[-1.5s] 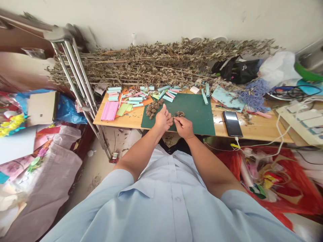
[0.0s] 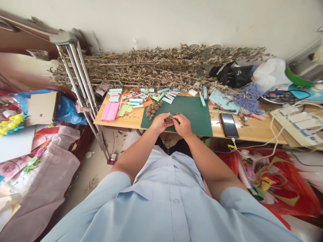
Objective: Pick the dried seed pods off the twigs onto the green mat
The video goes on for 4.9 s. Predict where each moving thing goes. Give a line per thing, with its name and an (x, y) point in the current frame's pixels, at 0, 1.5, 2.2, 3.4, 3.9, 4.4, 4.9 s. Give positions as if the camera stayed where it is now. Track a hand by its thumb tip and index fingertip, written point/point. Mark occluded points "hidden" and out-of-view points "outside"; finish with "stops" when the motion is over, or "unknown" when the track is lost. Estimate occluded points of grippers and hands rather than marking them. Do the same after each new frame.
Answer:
left hand: (170, 113)/(171, 115) (174, 116)/(173, 118) stops

